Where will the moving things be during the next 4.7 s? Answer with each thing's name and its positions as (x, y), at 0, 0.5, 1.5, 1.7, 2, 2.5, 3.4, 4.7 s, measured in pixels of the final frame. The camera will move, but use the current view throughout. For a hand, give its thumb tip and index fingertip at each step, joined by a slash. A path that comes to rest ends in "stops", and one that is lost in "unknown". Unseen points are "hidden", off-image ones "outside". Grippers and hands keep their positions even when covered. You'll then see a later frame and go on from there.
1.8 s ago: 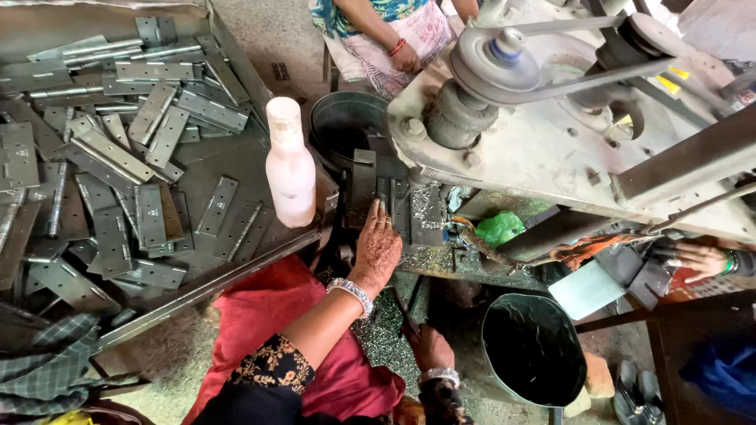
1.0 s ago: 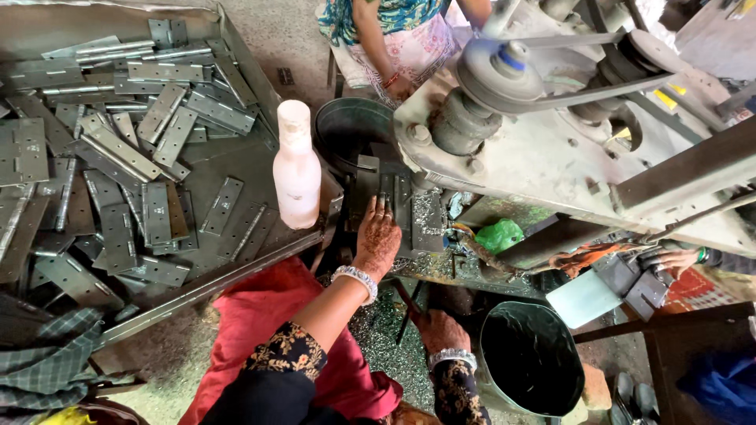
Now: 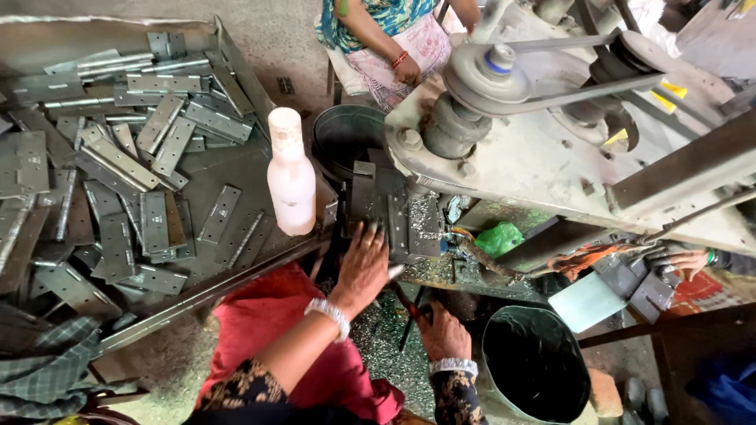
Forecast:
metal lever handle: (412, 307) (416, 317) (413, 306) (408, 328) (414, 322) (409, 328) (417, 313) (415, 317)
steel butt hinge: (376, 230) (393, 222) (383, 216) (383, 211) (388, 211) (385, 210) (387, 198) (387, 198)
left hand: (396, 257)/(386, 230) (414, 242)/(407, 238) (390, 250)/(382, 239) (395, 242)/(385, 227) (393, 245)/(385, 233) (392, 245)/(387, 230) (391, 233)/(386, 220) (390, 230)/(387, 220)
right hand: (416, 313)/(434, 308) (413, 318)/(429, 313) (414, 324)/(426, 329) (412, 327)/(425, 335) (410, 327)/(425, 333) (407, 339)/(420, 344) (414, 326)/(430, 331) (413, 325)/(429, 333)

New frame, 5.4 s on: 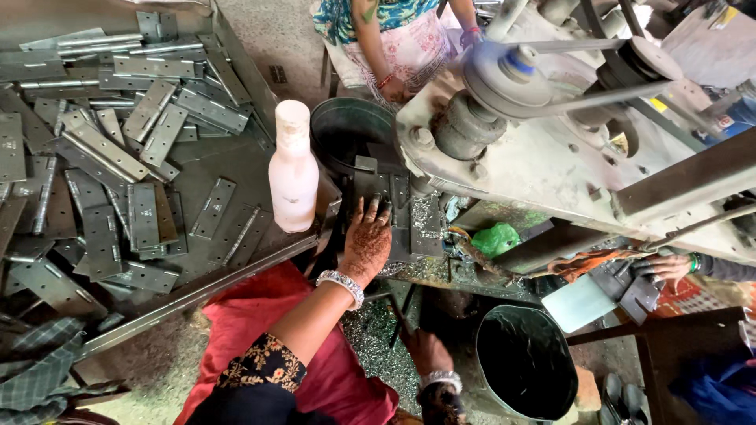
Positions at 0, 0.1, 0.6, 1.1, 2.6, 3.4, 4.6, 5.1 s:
metal lever handle: (403, 322) (399, 332) (400, 321) (397, 329) (402, 327) (397, 331) (419, 289) (419, 289)
steel butt hinge: (213, 208) (213, 208) (213, 208) (213, 208) (213, 208) (213, 208) (198, 221) (328, 316)
left hand: (385, 234)/(387, 214) (387, 233)/(388, 213) (388, 228)/(386, 212) (388, 231)/(385, 216) (388, 220)/(385, 204) (392, 212)/(389, 194) (218, 223)/(206, 209) (331, 319)/(326, 310)
right hand: (404, 330)/(417, 339) (399, 333)/(412, 341) (396, 336)/(409, 344) (395, 337)/(406, 343) (400, 332)/(417, 340) (390, 344)/(403, 344) (401, 299)/(422, 270) (340, 334)/(357, 291)

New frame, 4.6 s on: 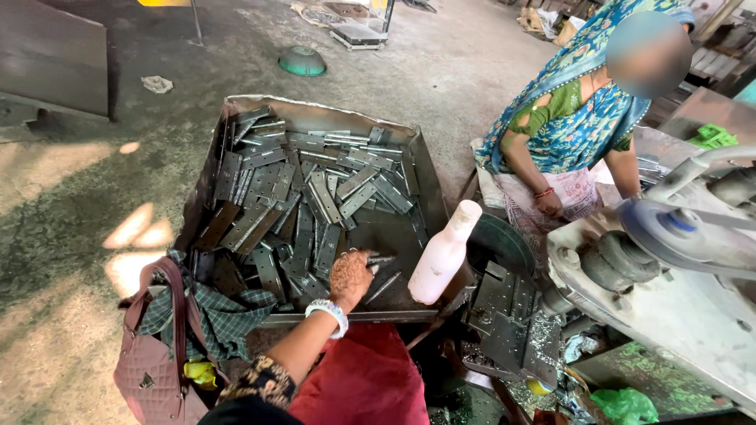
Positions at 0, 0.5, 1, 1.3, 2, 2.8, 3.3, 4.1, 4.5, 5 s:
metal lever handle: (514, 407) (514, 407) (514, 407) (514, 407) (495, 421) outside outside outside (503, 416) (531, 423)
steel butt hinge: (372, 261) (438, 375) (439, 404) (479, 364) (501, 320) (501, 318) (504, 311) (511, 289) (499, 311) (533, 326)
left hand: (376, 269)/(372, 257) (435, 385)/(431, 376) (428, 383)/(429, 382) (462, 348)/(459, 348) (506, 358)/(497, 332) (500, 358)/(494, 340) (497, 345)/(493, 333) (505, 314)/(502, 302) (500, 343)/(496, 319) (534, 350)/(532, 342)
right hand: (500, 408)/(530, 389) (428, 413)/(457, 380) (454, 421)/(454, 400) (507, 387)/(539, 368) outside outside outside outside outside (551, 415)/(553, 420)

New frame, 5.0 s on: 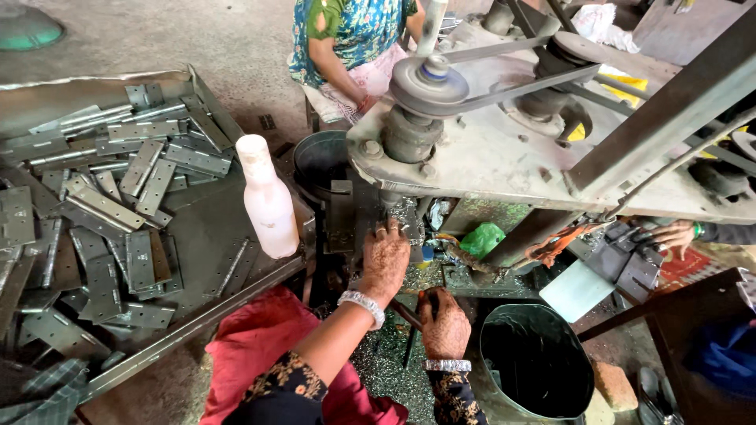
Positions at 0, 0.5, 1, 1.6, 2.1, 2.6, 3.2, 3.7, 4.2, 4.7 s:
metal lever handle: (408, 314) (402, 313) (394, 336) (391, 335) (396, 339) (398, 339) (394, 342) (405, 313) (401, 302) (396, 311)
steel butt hinge: (380, 230) (359, 241) (356, 236) (356, 236) (361, 225) (364, 212) (360, 202) (360, 195) stops
steel butt hinge: (234, 267) (234, 267) (234, 267) (234, 267) (234, 267) (234, 267) (234, 267) (227, 255) (244, 248) (223, 253)
left hand: (396, 248)/(393, 242) (377, 268)/(362, 245) (373, 266)/(360, 248) (370, 267)/(360, 256) (369, 256)/(362, 245) (370, 247)/(365, 233) (366, 230)/(361, 218) (238, 269)/(227, 255) (242, 258)/(222, 249) (210, 262)/(210, 249)
right hand: (422, 296)/(428, 298) (404, 310)/(418, 307) (394, 347)/(409, 353) (394, 349)/(410, 354) (394, 354)/(408, 359) (395, 356)/(409, 358) (391, 357)/(405, 361) (418, 334)/(431, 315) (419, 297)/(431, 296) (414, 301)/(427, 303)

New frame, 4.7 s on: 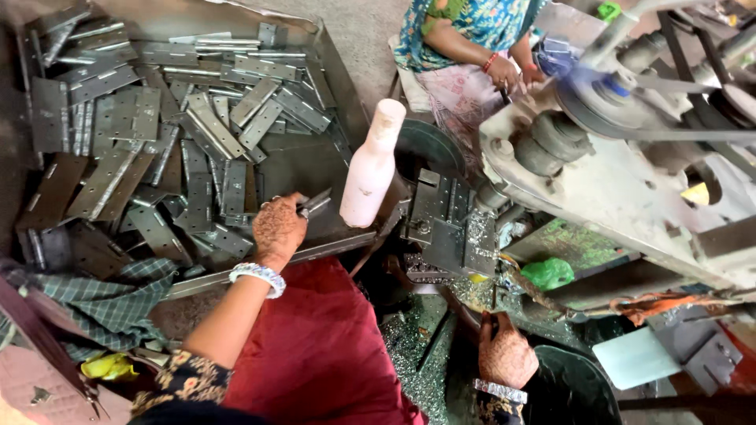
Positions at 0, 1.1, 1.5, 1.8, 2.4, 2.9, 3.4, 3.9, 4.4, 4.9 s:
metal lever handle: (467, 316) (462, 312) (451, 340) (458, 329) (449, 346) (447, 338) (461, 329) (454, 334) stops
steel butt hinge: (312, 205) (452, 233) (455, 230) (457, 227) (459, 221) (457, 218) (461, 211) stops
left hand: (301, 211)/(304, 198) (456, 264)/(448, 243) (449, 266)/(446, 250) (451, 262)/(446, 246) (451, 256)/(447, 244) (447, 256)/(444, 245) (453, 245)/(451, 236) stops
right hand: (486, 312)/(496, 318) (465, 328)/(484, 331) (444, 355)/(458, 364) (452, 348)/(464, 357) (449, 350)/(462, 360) (446, 353)/(459, 363) (459, 349)/(471, 362) (449, 348)/(464, 359) (447, 349)/(458, 359) (455, 347)/(467, 359)

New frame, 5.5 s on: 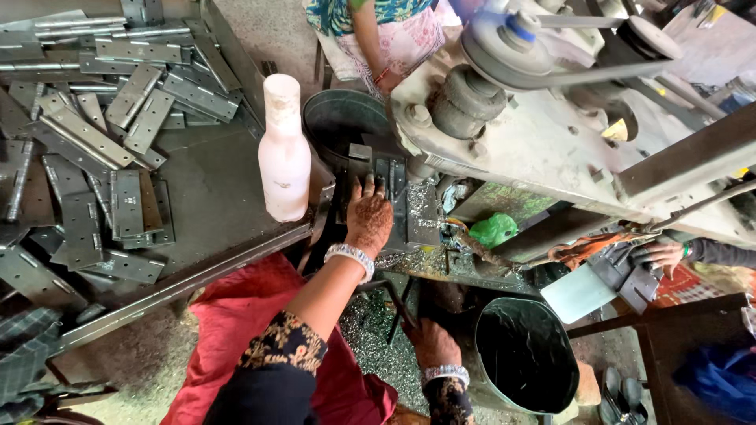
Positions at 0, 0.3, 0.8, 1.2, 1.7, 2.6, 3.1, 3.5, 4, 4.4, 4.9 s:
metal lever handle: (402, 311) (393, 324) (402, 292) (412, 292) (401, 288) (394, 317) (403, 303) (389, 321) (396, 318) (404, 305) (399, 309)
steel butt hinge: (384, 181) (380, 173) (369, 226) (391, 213) (375, 217) (377, 194) (377, 185) (377, 186) (380, 175) stops
left hand: (385, 214)/(383, 201) (381, 201)/(378, 188) (375, 256)/(377, 235) (405, 228)/(400, 224) (388, 247)/(374, 226) (390, 229)/(377, 209) (385, 221)/(379, 205) (381, 223)/(377, 210) (384, 205)/(380, 189) (381, 211)/(377, 195) (380, 212)/(375, 198)
right hand: (405, 324)/(419, 332) (393, 332)/(405, 336) (412, 289)/(427, 292) (414, 285)/(429, 290) (410, 299)/(425, 291) (396, 327)/(412, 332) (403, 319)/(419, 326) (389, 334)/(401, 337) (395, 328)/(410, 335) (402, 319)/(419, 329) (398, 323)/(414, 334)

